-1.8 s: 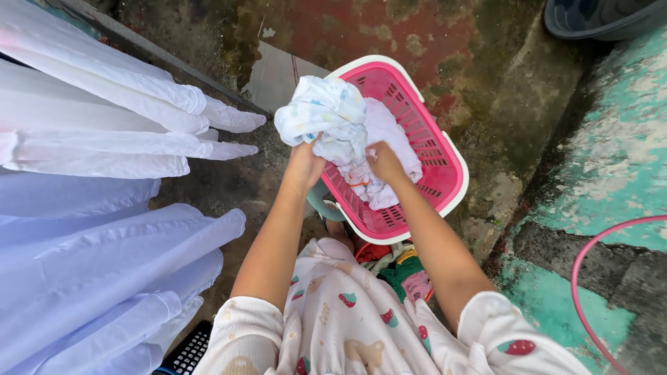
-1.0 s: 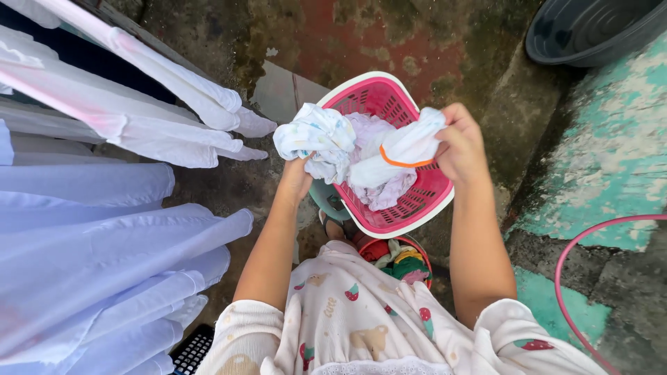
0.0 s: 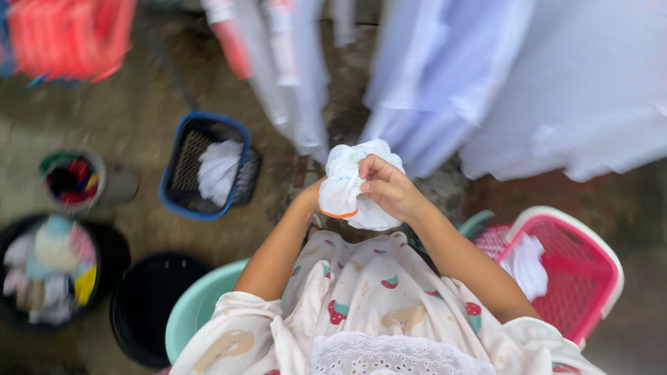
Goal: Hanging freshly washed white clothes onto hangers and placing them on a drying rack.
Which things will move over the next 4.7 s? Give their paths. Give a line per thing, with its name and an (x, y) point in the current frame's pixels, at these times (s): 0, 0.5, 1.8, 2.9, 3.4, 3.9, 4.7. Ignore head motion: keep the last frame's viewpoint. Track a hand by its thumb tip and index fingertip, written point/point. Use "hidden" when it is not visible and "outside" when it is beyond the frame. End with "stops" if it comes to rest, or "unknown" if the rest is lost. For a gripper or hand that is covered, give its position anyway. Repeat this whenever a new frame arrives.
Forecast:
white cloth with blue print: (375, 182) (202, 142) (242, 156) stops
white cloth with orange trim: (342, 190) (186, 156) hidden hidden hidden hidden hidden
white T-shirt: (526, 262) (526, 262) (526, 262) (528, 246) (597, 277) outside (621, 178)
left hand: (353, 181)/(361, 168) (197, 156)/(191, 146) (475, 180)/(491, 169) (529, 234)/(537, 225) (596, 261)/(618, 256) outside (617, 140)/(611, 133)
right hand: (363, 186)/(365, 176) (199, 144)/(195, 135) (487, 180)/(492, 163) (495, 269)/(501, 272) (645, 290)/(627, 276) (613, 266)/(638, 273) (650, 127)/(638, 130)

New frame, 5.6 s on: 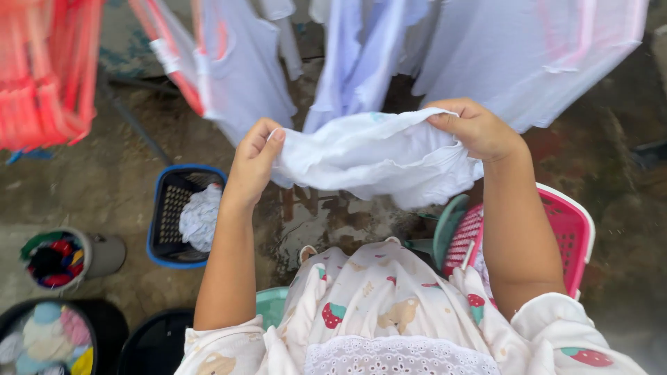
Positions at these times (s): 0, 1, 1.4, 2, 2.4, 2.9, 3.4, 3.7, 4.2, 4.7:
white T-shirt: (375, 156) (112, 235) (146, 212) (98, 254) (116, 237) (103, 217) (77, 238) (53, 265) outside (51, 242)
faded peach plastic hanger: hidden hidden hidden (88, 73) (97, 58) (108, 59) (128, 159) (125, 166) (127, 187) (142, 153)
left hand: (284, 131)/(285, 145) (65, 264)/(70, 245) (144, 271)/(142, 253) (118, 226)/(117, 215) (132, 234)/(126, 226) (126, 223)/(115, 205) (53, 244)/(42, 224) (43, 261)/(32, 244) (84, 239)/(69, 236) (67, 226)/(42, 219)
right hand: (433, 117)/(417, 121) (221, 191)/(207, 184) (234, 195)/(221, 195) (83, 71)/(93, 70) (87, 64)/(98, 72) (106, 38)/(106, 49) (116, 162)/(115, 162) (88, 198)/(88, 195) (92, 233)/(91, 237) (116, 193)/(101, 191)

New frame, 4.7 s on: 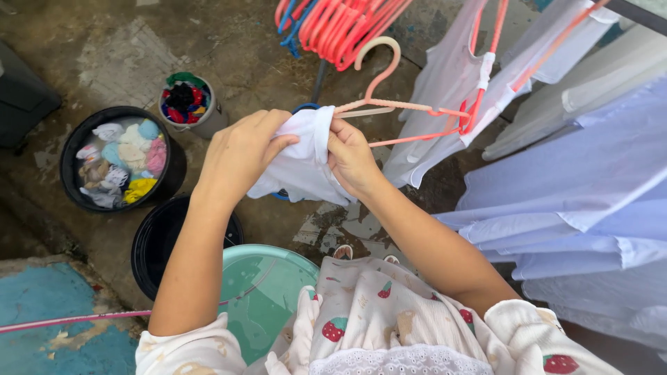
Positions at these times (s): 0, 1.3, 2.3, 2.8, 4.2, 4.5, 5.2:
white T-shirt: (302, 158) (286, 179) (493, 251) (575, 319) (659, 247) outside outside
faded peach plastic hanger: (370, 115) (293, 145) (548, 239) (647, 302) outside outside outside
left hand: (296, 139)/(285, 121) (182, 153)/(187, 150) (437, 173)/(460, 156) (535, 248)/(532, 232) outside outside outside
right hand: (325, 130)/(314, 118) (400, 161)/(384, 128) (632, 307)/(644, 298) outside outside outside outside

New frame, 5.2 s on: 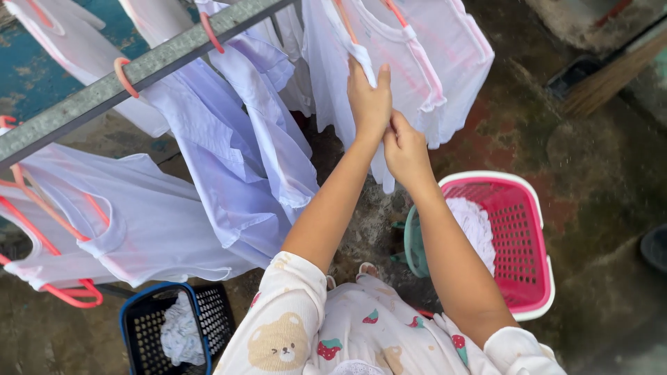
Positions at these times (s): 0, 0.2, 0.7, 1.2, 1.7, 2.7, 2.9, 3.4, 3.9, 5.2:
white T-shirt: (346, 89) (364, 94) (387, 120) (387, 120) (387, 120) (387, 120) (387, 120) (387, 120) (387, 120) hidden
faded peach plastic hanger: (345, 23) (370, 30) hidden hidden hidden hidden hidden hidden hidden hidden
white long-sleeved garment: (471, 229) (471, 229) (471, 229) (476, 226) (516, 231) (525, 159) (452, 173) (307, 249) (231, 336) outside
left hand: (386, 67)/(354, 45) (419, 78)/(366, 51) (497, 192)/(511, 179) (469, 212)/(475, 203) (486, 222)/(508, 200) (401, 179)/(398, 167) (436, 228)/(426, 207) (262, 252)/(261, 237) (166, 344)/(159, 344) outside
right hand: (388, 126)/(383, 109) (416, 129)/(420, 106) (521, 207)/(521, 201) (462, 267)/(476, 255) (532, 242)/(524, 233) (585, 139)/(560, 124) (488, 140)/(454, 127) (332, 221)/(344, 186) (271, 291)/(265, 274) outside

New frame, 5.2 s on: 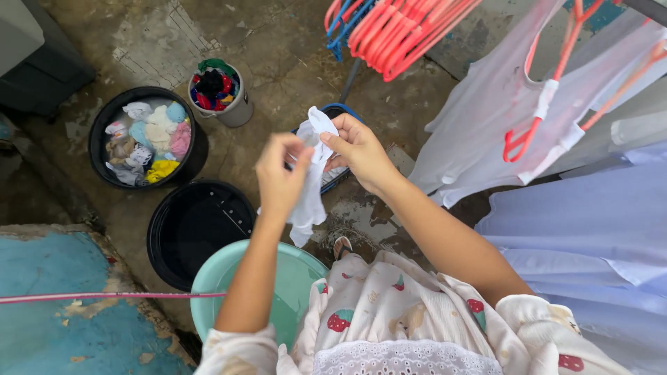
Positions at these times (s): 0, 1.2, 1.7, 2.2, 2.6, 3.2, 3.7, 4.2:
white long-sleeved garment: (311, 175) (341, 157) (293, 152) (295, 171) (288, 176) stops
left hand: (311, 148)/(300, 145) (270, 132)/(280, 127) (248, 170)/(249, 157) (228, 154)/(237, 129) (266, 167)/(273, 143) stops
right hand: (323, 135)/(322, 134) (374, 128)/(360, 129) (353, 154)/(333, 138) (350, 86)/(348, 67) (361, 89)/(367, 51) (346, 60)/(371, 1) (354, 60)/(362, 12) (359, 33)/outside

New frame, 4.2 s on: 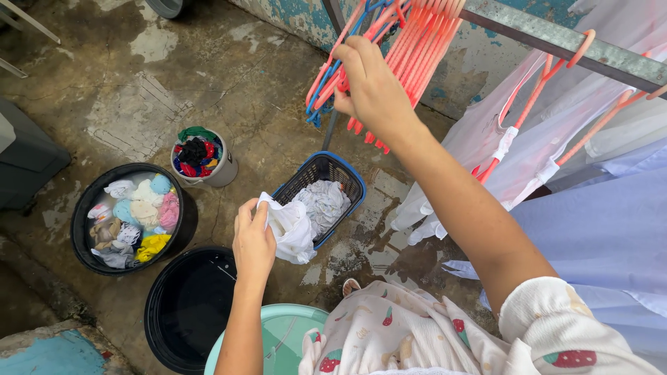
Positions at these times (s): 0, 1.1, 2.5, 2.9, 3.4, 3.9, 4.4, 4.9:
white long-sleeved garment: (291, 229) (324, 212) (329, 190) (329, 170) (326, 197) (319, 200) (310, 218) (336, 229)
coral red plastic hanger: (367, 44) (363, 45) (371, 42) (370, 50) (359, 58) (330, 121) (369, 196) (456, 247)
left hand: (266, 228)/(266, 202) (337, 125)/(324, 108) (317, 83)/(315, 81) (303, 85)/(304, 82) (309, 104)/(307, 105) (305, 112)/(295, 106) (287, 178)/(287, 178) (306, 203)/(331, 176)
right hand: (339, 92)/(337, 51) (312, 89)/(323, 52) (321, 84)/(343, 56) (321, 95)/(341, 64) (324, 81)/(343, 50) (296, 164)/(308, 120) (355, 215)/(355, 196) (394, 217)/(390, 202)

